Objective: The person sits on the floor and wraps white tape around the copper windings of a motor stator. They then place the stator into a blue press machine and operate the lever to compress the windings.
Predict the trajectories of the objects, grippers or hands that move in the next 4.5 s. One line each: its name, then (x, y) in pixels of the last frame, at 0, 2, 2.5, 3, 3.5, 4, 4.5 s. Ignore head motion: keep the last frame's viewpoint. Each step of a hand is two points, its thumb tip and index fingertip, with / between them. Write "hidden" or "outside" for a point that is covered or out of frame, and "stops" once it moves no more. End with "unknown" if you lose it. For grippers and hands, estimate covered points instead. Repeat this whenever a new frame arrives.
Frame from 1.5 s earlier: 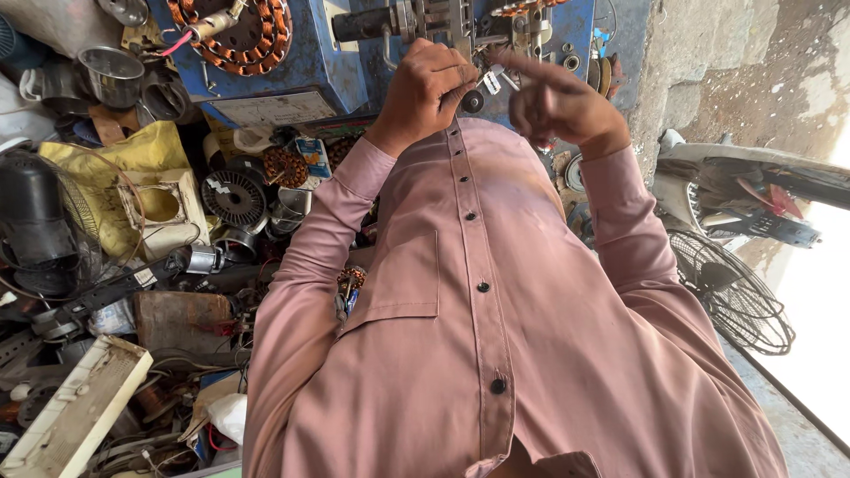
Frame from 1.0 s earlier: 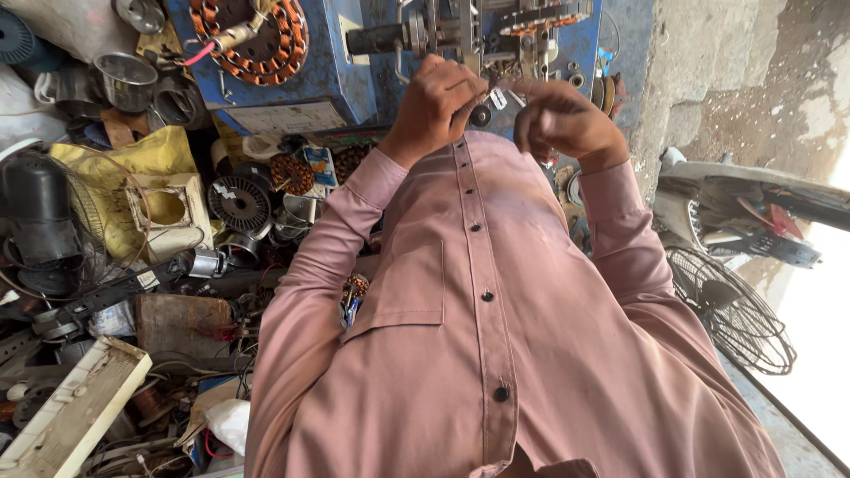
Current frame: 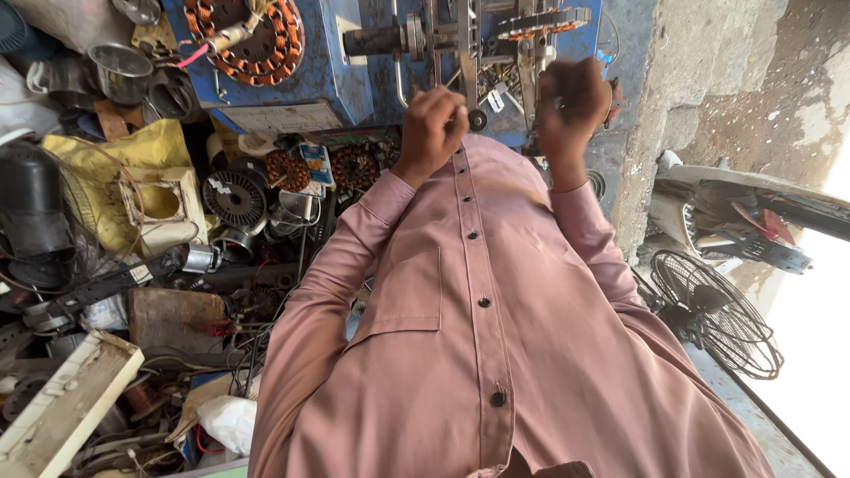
stator with partial copper windings: (542, 24) hidden hidden (494, 32) (493, 24) stops
right hand: (542, 75)/(556, 78) (551, 30)/(557, 34) unknown

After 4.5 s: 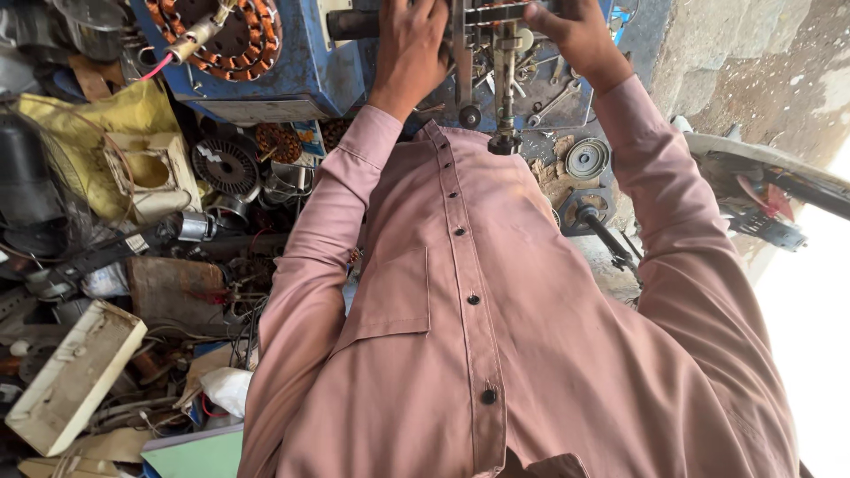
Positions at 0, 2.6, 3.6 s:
stator with partial copper windings: (495, 15) (540, 14) (557, 5)
metal machine clamp frame with lever: (483, 40) (519, 39) (530, 26)
left hand: (441, 42)/(441, 4) (464, 34)/(462, 24) (469, 27)/(472, 14)
right hand: (528, 10)/outside outside outside

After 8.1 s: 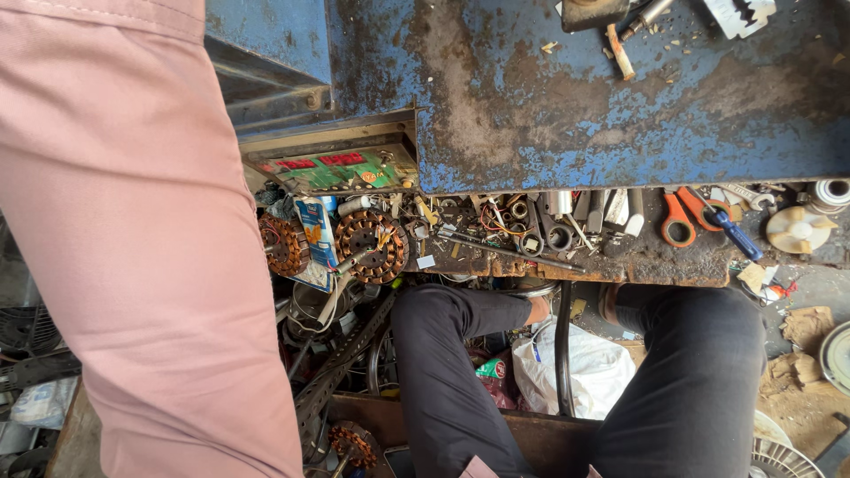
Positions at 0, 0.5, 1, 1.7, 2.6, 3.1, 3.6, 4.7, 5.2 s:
metal machine clamp frame with lever: hidden hidden hidden (349, 38) hidden hidden outside outside outside
steel wrench: hidden hidden (808, 141) (716, 165) hidden hidden (349, 165) (409, 80) (212, 92)

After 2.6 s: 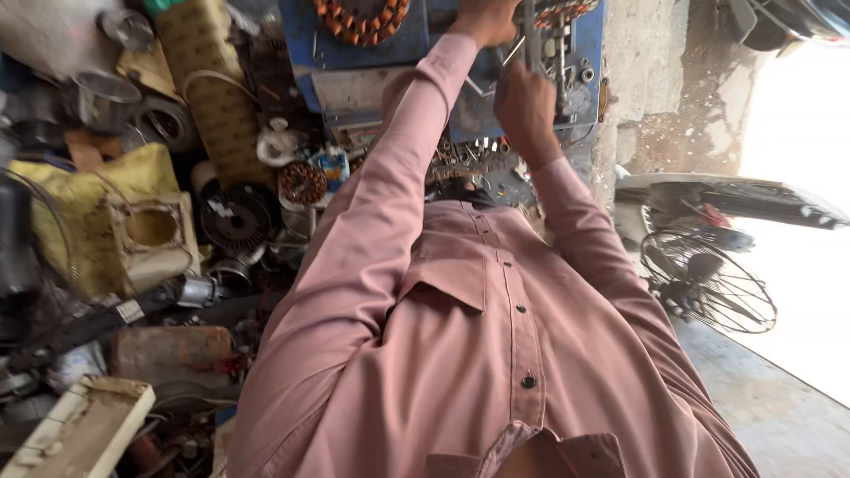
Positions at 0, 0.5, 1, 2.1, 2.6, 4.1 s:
stator with partial copper windings: (563, 11) (563, 11) (563, 11) (563, 11) (563, 11) (544, 51)
metal machine clamp frame with lever: hidden hidden (528, 35) (513, 35) (519, 27) (519, 62)
steel wrench: hidden hidden (477, 88) (480, 61) (476, 57) hidden
right hand: (504, 71)/(509, 76) (496, 63)/(492, 60) (470, 100)/(475, 103) (464, 80)/(467, 78) (481, 75)/(482, 84) outside

